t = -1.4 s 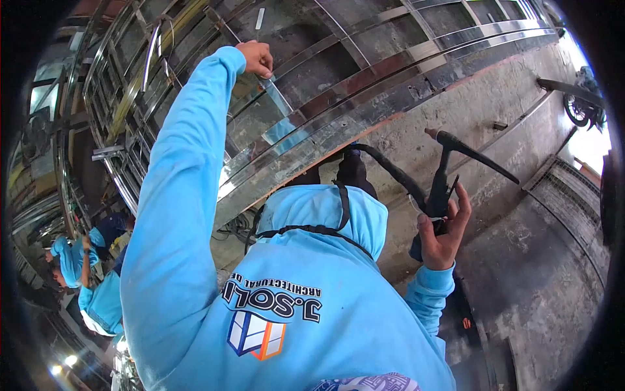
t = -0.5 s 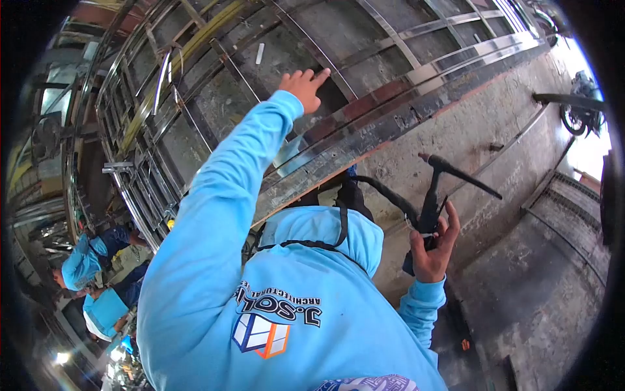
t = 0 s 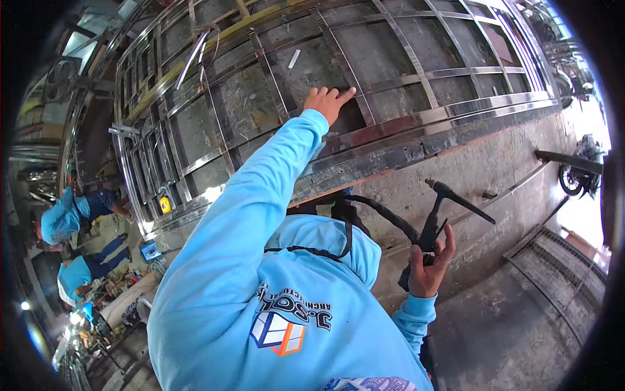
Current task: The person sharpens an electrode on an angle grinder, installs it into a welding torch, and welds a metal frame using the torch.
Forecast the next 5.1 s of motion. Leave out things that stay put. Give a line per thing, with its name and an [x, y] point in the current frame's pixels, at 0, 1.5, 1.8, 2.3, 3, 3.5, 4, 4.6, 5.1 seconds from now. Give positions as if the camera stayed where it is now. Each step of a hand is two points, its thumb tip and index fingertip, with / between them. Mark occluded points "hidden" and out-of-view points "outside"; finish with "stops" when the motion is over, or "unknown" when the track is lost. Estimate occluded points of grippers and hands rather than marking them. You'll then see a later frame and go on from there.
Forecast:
black TIG welding torch with cable: [431, 227] [302, 128] [304, 128] [307, 126] [300, 129] [300, 129] [314, 173] [313, 213] [272, 235]
thin white tie strip: [425, 253] [313, 135] [313, 139] [314, 145] [308, 146] [304, 146] [322, 190] [323, 228] hidden
left hand: [328, 104]/[354, 90] [298, 138]/[303, 139] [301, 142]/[302, 136] [310, 148]/[302, 133] [303, 155]/[299, 139] [302, 154]/[298, 137] [307, 169]/[321, 167] [295, 198]/[312, 201] [276, 231]/[281, 231]
right hand: [416, 247]/[446, 226] [306, 140]/[313, 117] [310, 140]/[315, 115] [312, 134]/[322, 114] [300, 140]/[307, 115] [300, 139]/[312, 114] [322, 201]/[326, 161] [332, 229]/[328, 207] [290, 269]/[284, 262]

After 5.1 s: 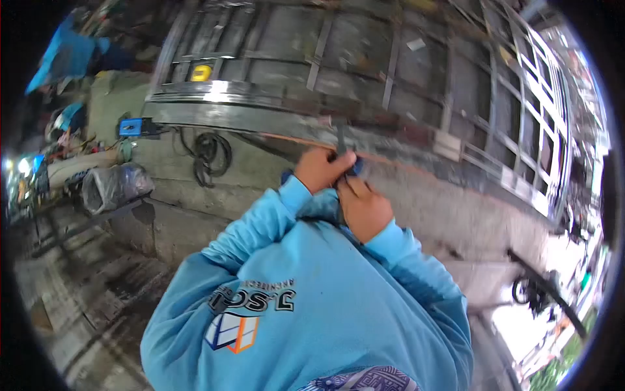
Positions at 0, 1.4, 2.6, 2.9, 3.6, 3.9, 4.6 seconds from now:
black TIG welding torch with cable: [344, 156] [224, 144] [231, 154] [219, 157] [208, 165] [195, 192] [149, 197]
thin white tie strip: hidden hidden [234, 170] [209, 176] [212, 195] [204, 201] [175, 198]
left hand: [354, 155]/[343, 161] [232, 142]/[241, 152] [226, 147]/[236, 153] [211, 145]/[222, 156] [206, 168]/[221, 169] [186, 180]/[201, 182] [136, 200]/[155, 188]
right hand: [346, 199]/[344, 189] [234, 171]/[235, 165] [238, 166]/[240, 163] [216, 175]/[217, 173] [216, 196]/[224, 192] [233, 133]/[245, 130] [180, 184]/[185, 181]

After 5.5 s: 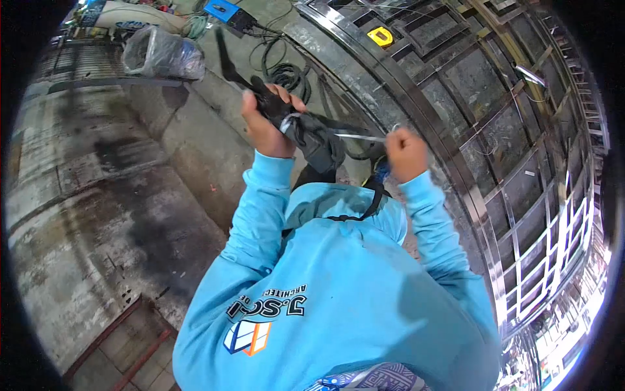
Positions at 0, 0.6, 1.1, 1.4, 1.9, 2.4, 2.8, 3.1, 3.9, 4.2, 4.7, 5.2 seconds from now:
black TIG welding torch with cable: [269, 103] [231, 43] [235, 33] [287, 32] [542, 197] [568, 340] [552, 273] [544, 261] [550, 318] [569, 222] [566, 220] [519, 292]
thin white tie strip: [350, 136] [348, 97] [362, 174] hidden hidden hidden hidden hidden hidden hidden hidden hidden
left hand: [242, 93]/[273, 91] [212, 33]/[240, 41] [216, 16]/[243, 24] [281, 38]/[297, 33] [400, 177]/[421, 153] [430, 239]/[429, 230] [413, 216]/[411, 193] [393, 206]/[386, 187] [454, 216]/[443, 209] [458, 223]/[443, 210] [462, 220]/[453, 211] [423, 211]/[415, 199]
right hand: [388, 134]/[391, 145] [426, 120]/[430, 135] [349, 166]/[368, 153] [260, 88]/[316, 40] [520, 212]/[576, 194] unknown

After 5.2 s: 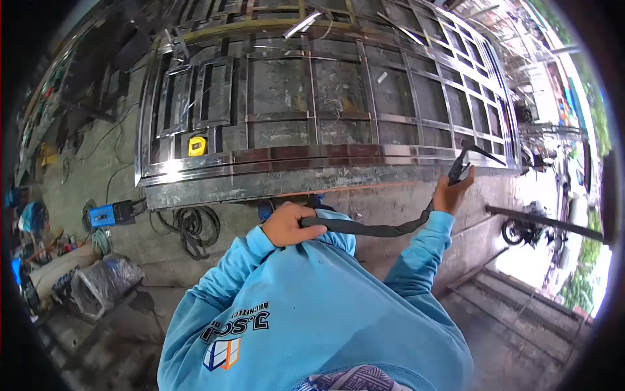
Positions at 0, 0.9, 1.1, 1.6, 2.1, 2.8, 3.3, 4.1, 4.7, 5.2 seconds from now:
black TIG welding torch with cable: [457, 169] [458, 143] [453, 142] [466, 154] [451, 160] [530, 229] [542, 230] [446, 184] [413, 174] [414, 174]
left hand: [322, 233]/[313, 230] [429, 149]/[424, 155] [429, 137]/[424, 135] [394, 169]/[392, 171] [375, 190]/[373, 174] [322, 199]/[314, 207] [384, 247]/[384, 236] [401, 180]/[395, 186] [389, 178]/[381, 182] [393, 184]/[387, 187]
right hand: [447, 180]/[469, 170] [459, 161]/[465, 130] [461, 162]/[455, 130] [463, 169]/[480, 146] [449, 189]/[467, 157] [532, 228]/[541, 231] [543, 217]/[548, 221] [451, 212]/[450, 164] [405, 189]/[431, 162] [412, 195]/[431, 163]

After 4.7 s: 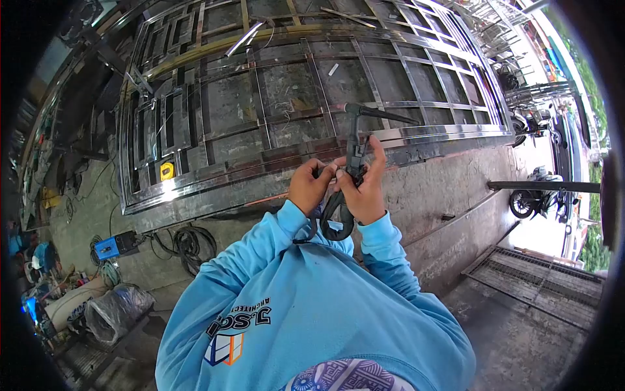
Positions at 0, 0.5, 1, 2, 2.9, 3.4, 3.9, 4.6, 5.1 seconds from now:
black TIG welding torch with cable: [353, 156] [356, 157] [369, 160] [363, 159] [461, 162] [398, 157] [449, 150] [459, 143] [413, 142]
left hand: [332, 167]/[326, 173] [339, 172]/[336, 177] [344, 176]/[345, 173] [331, 185]/[334, 180] [305, 192]/[294, 189] [319, 201]/[304, 200] [333, 230]/[321, 221] [336, 227]/[328, 217] [316, 211]/[304, 208]
right hand: [341, 174]/[367, 138] [353, 179]/[366, 139] [362, 182]/[378, 145] [358, 175]/[373, 137] [438, 158]/[481, 162] [409, 169]/[394, 146] [435, 150]/[455, 145] [471, 138]/[462, 126] [408, 150]/[413, 139]

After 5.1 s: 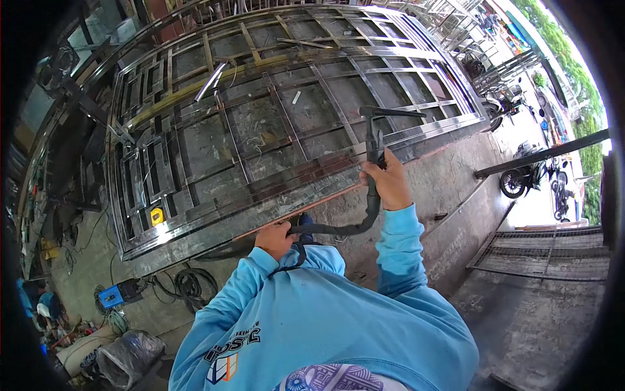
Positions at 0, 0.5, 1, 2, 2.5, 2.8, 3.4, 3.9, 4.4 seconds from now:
black TIG welding torch with cable: [374, 152] [367, 155] [341, 172] [354, 177] [450, 135] [442, 108] [458, 98] [368, 136] [328, 166]
left hand: [297, 235]/[286, 234] [301, 235]/[291, 232] [277, 193]/[281, 203] [323, 195]/[319, 176] [358, 275]/[356, 257] [356, 279]/[356, 265] [336, 246]/[333, 241] [272, 191]/[278, 170] [294, 176]/[298, 172]
right hand: [367, 160]/[372, 149] [364, 171]/[378, 141] [340, 188]/[349, 156] [359, 191]/[389, 149] [466, 153]/[512, 134] [437, 119]/[455, 93] [439, 92]/[471, 89] [347, 149]/[373, 128] [313, 189]/[335, 153]

